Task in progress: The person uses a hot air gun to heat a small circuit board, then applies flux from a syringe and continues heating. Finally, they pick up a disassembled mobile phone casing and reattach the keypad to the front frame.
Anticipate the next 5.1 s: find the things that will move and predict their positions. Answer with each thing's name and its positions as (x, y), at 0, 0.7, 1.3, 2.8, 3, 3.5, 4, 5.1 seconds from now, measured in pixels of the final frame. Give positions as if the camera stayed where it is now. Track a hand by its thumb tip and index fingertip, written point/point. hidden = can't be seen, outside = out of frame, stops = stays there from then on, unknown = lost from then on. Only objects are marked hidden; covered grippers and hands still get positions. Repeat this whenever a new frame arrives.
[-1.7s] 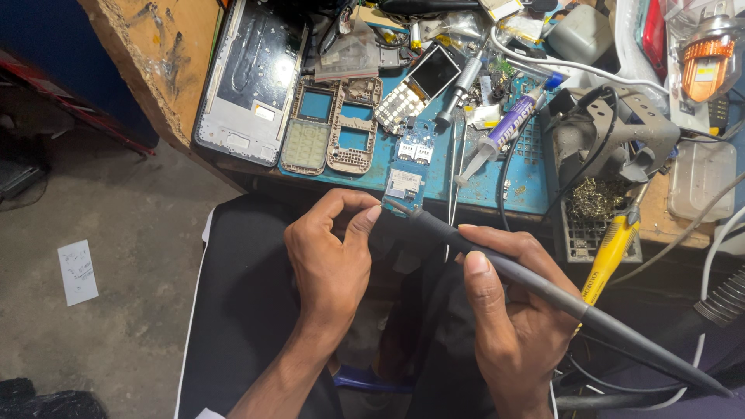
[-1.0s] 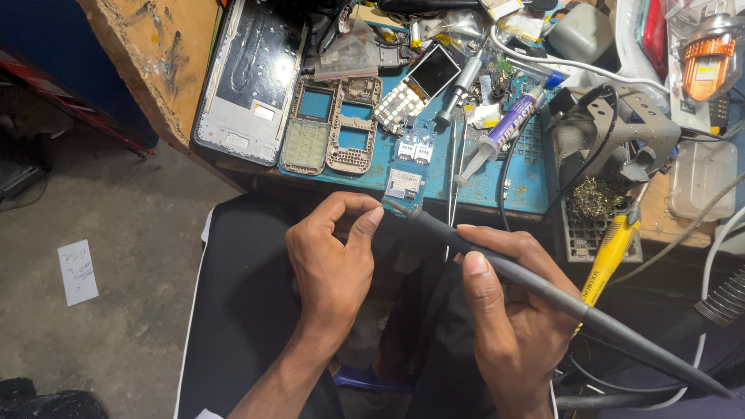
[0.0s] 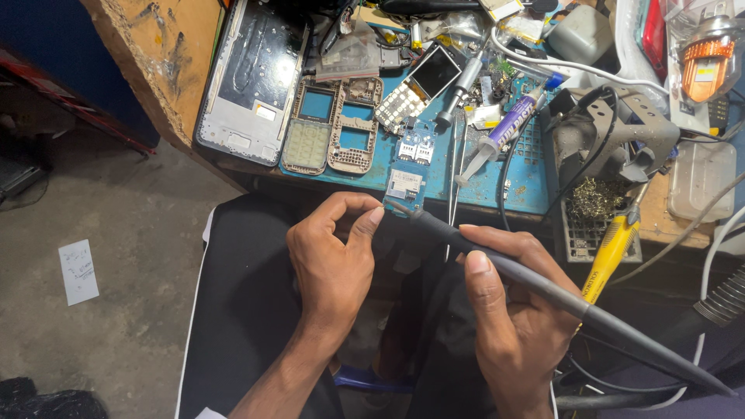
left hand: (383, 207)/(374, 205) (382, 207)/(375, 205) (382, 207)/(376, 205) (385, 214)/(358, 188) (384, 213)/(354, 186) (380, 211)/(353, 184) (381, 212)/(352, 183) (379, 205)/(361, 196)

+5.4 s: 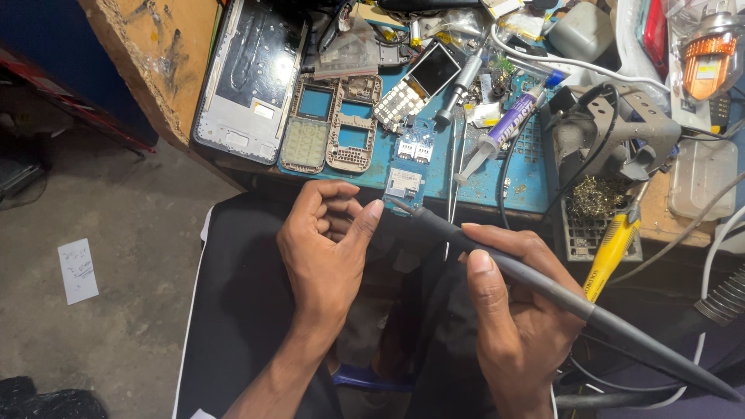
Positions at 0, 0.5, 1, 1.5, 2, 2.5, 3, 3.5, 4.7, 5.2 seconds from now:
left hand: (383, 204)/(357, 192) (382, 206)/(356, 193) (381, 205)/(356, 193) (380, 204)/(356, 192) (380, 204)/(357, 192) (367, 197)/(355, 193) (367, 198)/(355, 192) (362, 197)/(354, 193) stops

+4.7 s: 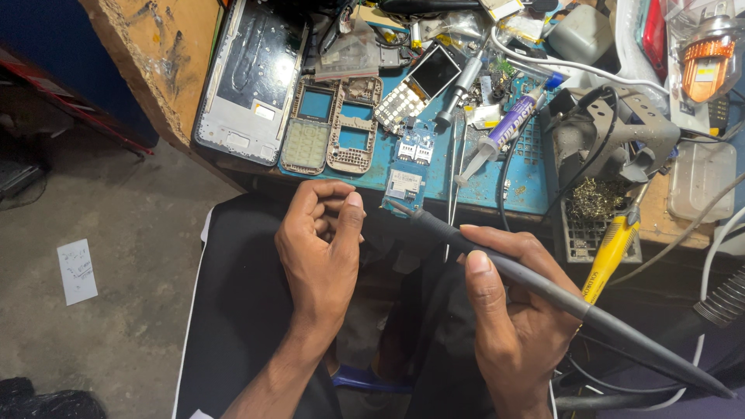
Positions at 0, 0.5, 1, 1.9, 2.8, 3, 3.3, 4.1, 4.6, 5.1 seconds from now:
dark grey soldering iron: (548, 291) (548, 291) (549, 293) (559, 294) (563, 299) (564, 300) (560, 300) (583, 293) (696, 306) outside
left hand: (360, 195)/(354, 194) (360, 196)/(354, 194) (359, 197)/(355, 193) (347, 195)/(345, 194) (352, 195)/(364, 201) (349, 193)/(364, 193) (359, 194)/(370, 197) (363, 197)/(375, 209) stops
right hand: (474, 255)/(473, 231) (474, 256)/(473, 231) (475, 257)/(474, 232) (486, 258)/(486, 233) (489, 261)/(491, 234) (492, 263)/(492, 236) (490, 263)/(492, 236) (544, 266)/(566, 260) (693, 316)/(685, 283) outside

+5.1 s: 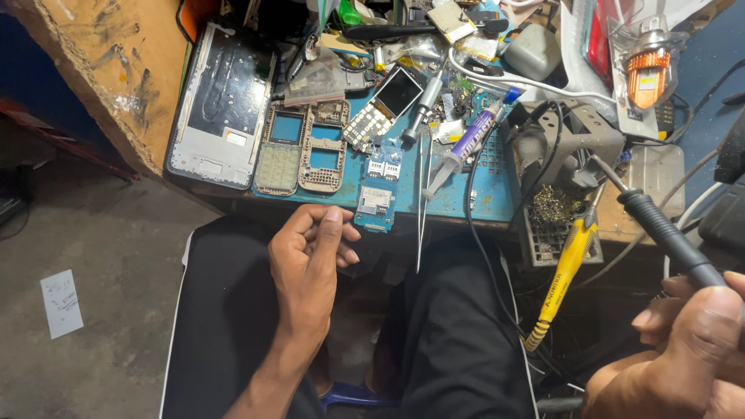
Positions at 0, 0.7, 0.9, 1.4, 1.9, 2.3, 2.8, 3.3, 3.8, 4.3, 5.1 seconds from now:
dark grey soldering iron: (716, 289) (687, 250) (682, 248) (662, 238) (637, 261) (631, 253) stops
left hand: (335, 210)/(350, 218) (334, 212)/(350, 218) (334, 212)/(350, 218) (335, 212)/(351, 219) (335, 211)/(350, 219) (333, 210)/(348, 217) (352, 222)/(354, 220) (357, 225)/(352, 219) (341, 223)/(337, 217) (370, 235)/(344, 215) (373, 232)/(343, 217)
right hand: (722, 289)/(707, 272) (674, 251)/(688, 243) (657, 242)/(675, 237) (635, 232)/(653, 228) (607, 234)/(647, 222) (594, 284)/(647, 273) (507, 328)/(515, 318) (431, 329)/(429, 316) (421, 328)/(416, 313) (425, 325)/(418, 311) (427, 320)/(421, 307)

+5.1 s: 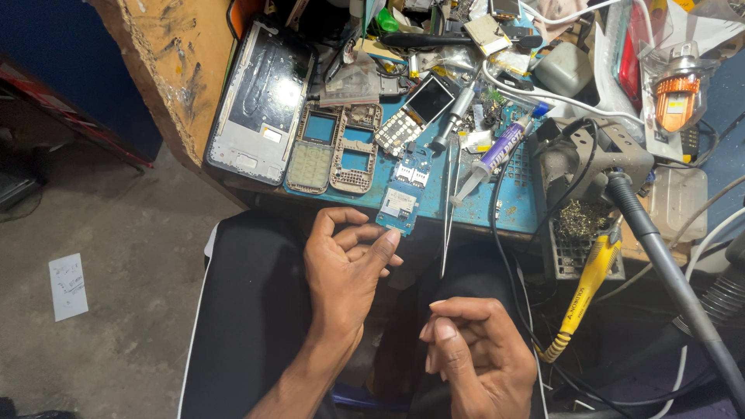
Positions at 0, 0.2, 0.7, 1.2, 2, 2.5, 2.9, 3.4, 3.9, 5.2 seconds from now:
beige phone front frame: (314, 147) (314, 147) (314, 147) (314, 147) (314, 147) (312, 152) (312, 153) (306, 164) (341, 213) (360, 233)
rubber phone keypad: (310, 165) (310, 165) (310, 165) (310, 165) (310, 165) (302, 168) (301, 169) (300, 174) (346, 230) (364, 258)
left hand: (395, 235)/(365, 219) (394, 235)/(365, 219) (375, 224)/(374, 224) (379, 229)/(374, 226) (371, 229)/(370, 214) (359, 232)/(364, 211) (364, 236)/(364, 215) (358, 222)/(370, 214) (361, 247)/(354, 221) (331, 224)/(351, 211)
right hand: (445, 325)/(440, 311) (441, 325)/(436, 311) (421, 265)/(419, 247) (351, 204)/(355, 170) (321, 202)/(321, 172) (313, 197)/(314, 188) (311, 197)/(311, 195) (317, 203)/(315, 186) (365, 267)/(375, 249) (352, 300)/(369, 280)

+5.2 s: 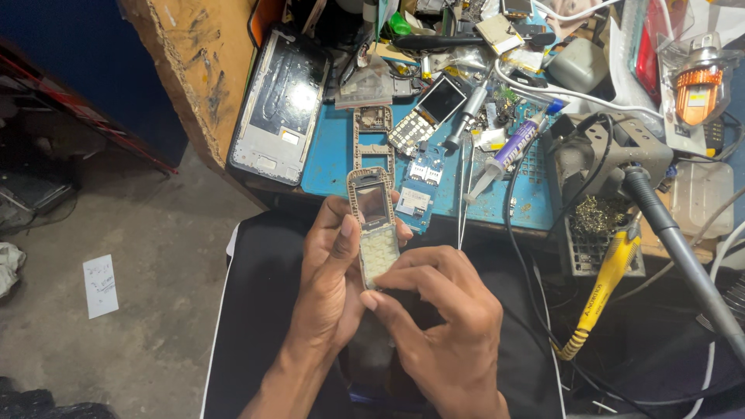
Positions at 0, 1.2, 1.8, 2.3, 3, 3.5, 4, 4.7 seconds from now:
beige phone front frame: (376, 228) (399, 225) (411, 225) (404, 229) (386, 227) (383, 236) (371, 229) (346, 229)
rubber phone keypad: (380, 253) (391, 250) (406, 252) (404, 258) (404, 247) (398, 262) (389, 271) (424, 264)
left hand: (348, 220)/(367, 208) (380, 237)/(378, 207) (399, 249)/(388, 216) (390, 238)/(378, 217) (386, 235)/(380, 216) (333, 226)/(403, 205) (322, 215)/(393, 210) (359, 223)/(376, 205)
right hand: (368, 295)/(384, 275) (392, 267)/(393, 242) (417, 257)/(419, 236) (425, 258)/(420, 235) (417, 260)/(409, 231) (397, 268)/(421, 233) (396, 274)/(403, 254) (433, 264)/(441, 235)

